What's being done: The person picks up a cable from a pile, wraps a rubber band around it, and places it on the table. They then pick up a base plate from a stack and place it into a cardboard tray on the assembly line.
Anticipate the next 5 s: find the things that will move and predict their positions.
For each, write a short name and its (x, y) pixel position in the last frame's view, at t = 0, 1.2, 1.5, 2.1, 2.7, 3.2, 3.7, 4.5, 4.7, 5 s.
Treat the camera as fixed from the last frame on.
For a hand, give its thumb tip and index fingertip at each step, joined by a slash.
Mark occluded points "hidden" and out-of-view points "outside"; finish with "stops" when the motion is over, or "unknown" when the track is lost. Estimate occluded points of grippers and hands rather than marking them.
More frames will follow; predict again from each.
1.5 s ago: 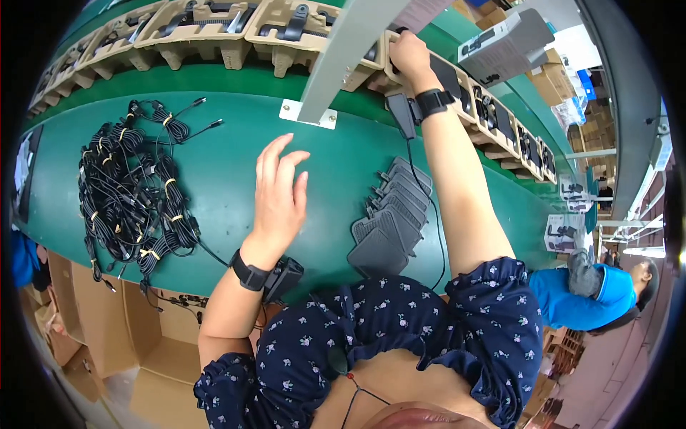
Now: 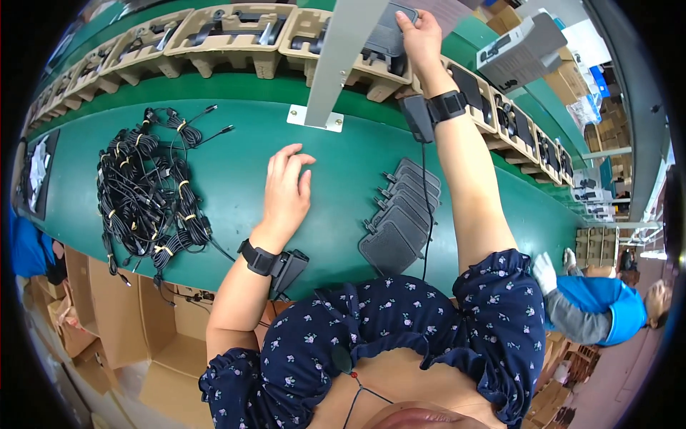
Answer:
dark gray base plate: (388, 32) (432, 69) stops
bundled black cable: (187, 195) (189, 191) (215, 169) (320, 149) (323, 215) (386, 34) hidden hidden hidden (396, 66)
left hand: (305, 174)/(309, 162) (328, 165)/(328, 148) (333, 173)/(332, 149) (297, 152)/(262, 120) (334, 177)/(346, 194) (325, 169)/(332, 166) (331, 177)/(337, 174) (330, 180)/(333, 183) (325, 174)/(329, 177) (317, 165)/(321, 169)
right hand: (397, 14)/(405, 12) (183, 183)/(201, 174) (205, 159)/(209, 146) (350, 145)/(338, 124) (336, 219)/(307, 184) (389, 38)/(391, 36) (352, 28)/(352, 27) (364, 46)/(368, 47) (366, 46)/(367, 46) (383, 96)/(394, 86)

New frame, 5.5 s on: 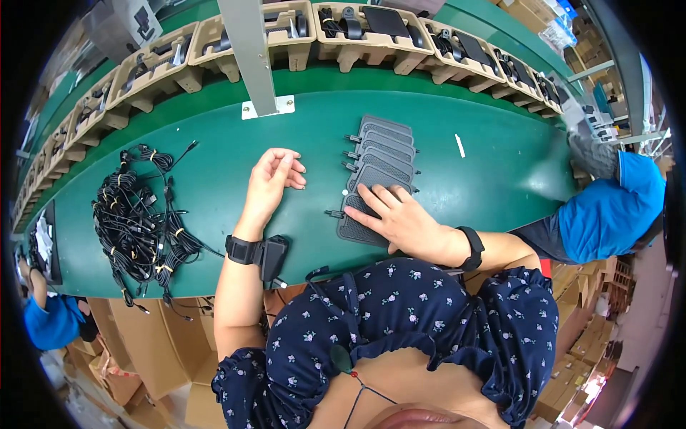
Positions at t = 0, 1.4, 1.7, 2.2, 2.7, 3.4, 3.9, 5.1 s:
dark gray base plate: (364, 222) hidden (358, 20) stops
bundled black cable: (156, 158) (156, 158) (156, 158) (168, 154) (217, 100) (222, 151) (324, 10) hidden
left hand: (292, 155)/(299, 156) (266, 149)/(266, 141) (218, 151)/(212, 142) (259, 147)/(253, 143) (209, 134)/(223, 119) (250, 142)/(242, 125) (276, 152)/(272, 136) unknown
right hand: (390, 246)/(352, 207) outside (230, 155)/(210, 151) (163, 159)/(168, 138) (200, 80)/(195, 91) (242, 156)/(227, 133) (324, 15)/(333, 11) (286, 15)/(286, 7)

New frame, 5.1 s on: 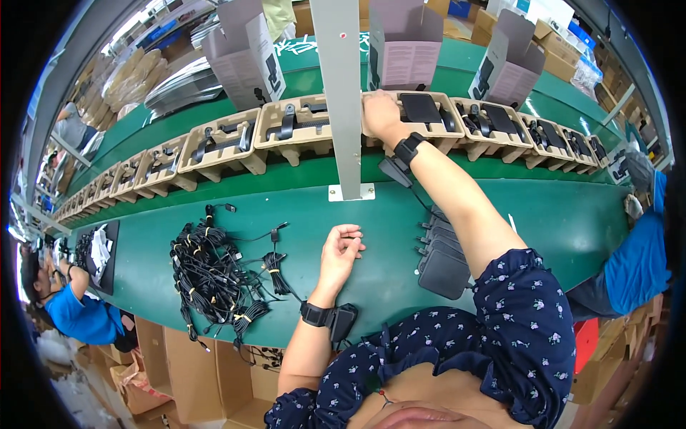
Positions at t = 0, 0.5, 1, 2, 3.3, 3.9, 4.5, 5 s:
dark gray base plate: (443, 275) (443, 275) (440, 273) (346, 101) (391, 111) stops
bundled black cable: hidden (382, 115) (403, 129) stops
bundled black cable: (275, 272) (275, 272) (275, 272) (275, 272) (297, 243) (351, 222) (392, 195) (353, 73)
right hand: (368, 106)/(367, 98) (379, 122)/(378, 112) (446, 275)/(451, 240) (346, 95)/(358, 93) (312, 242)/(299, 234) (349, 223)/(344, 205) (402, 196)/(388, 177) (353, 80)/(350, 66)

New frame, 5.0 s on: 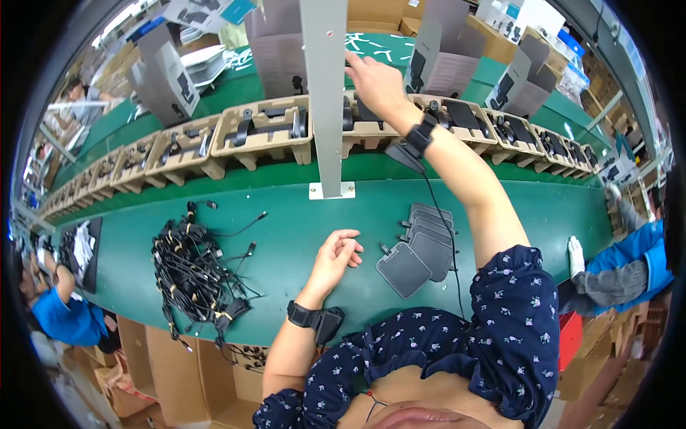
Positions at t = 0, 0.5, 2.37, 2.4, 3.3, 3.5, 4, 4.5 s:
bundled black cable: (349, 64) (335, 109) hidden hidden hidden hidden (424, 111) (424, 111)
left hand: (356, 242)/(360, 235) (352, 244)/(357, 237) (345, 243)/(350, 236) (346, 243)/(350, 236) (318, 228)/(323, 225) (310, 224)/(314, 219) (298, 225)/(303, 220) (284, 232)/(287, 227)
right hand: (348, 72)/(347, 57) (345, 108)/(344, 101) (333, 107)/(346, 97) (335, 110)/(347, 100) (342, 117)/(343, 114) (351, 119)/(349, 109) unknown

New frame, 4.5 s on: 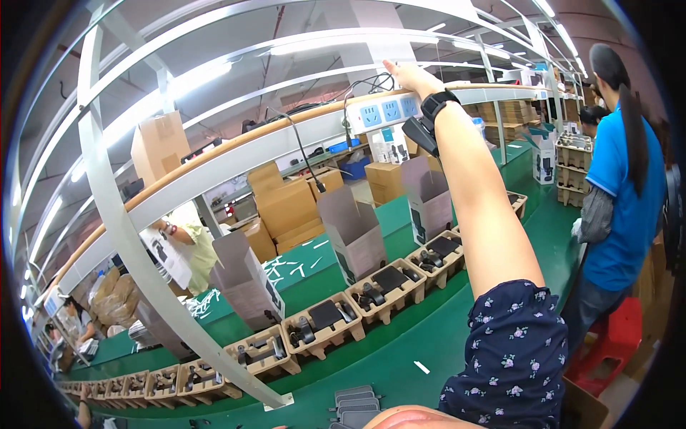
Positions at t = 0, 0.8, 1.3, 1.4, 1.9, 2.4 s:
loosely looped black cable: (377, 84) (338, 93) (360, 55) (351, 45) (293, 8) (304, 50)
left hand: outside/(288, 428) outside (287, 422)/(287, 417) (281, 414)/(280, 409) (272, 367)/(235, 334) (312, 378)/(296, 343)
right hand: (381, 62)/(399, 70) (348, 93)/(348, 87) (368, 47)/(372, 53) (364, 38)/(367, 43) (339, 29)/(338, 16) (369, 74)/(365, 57)

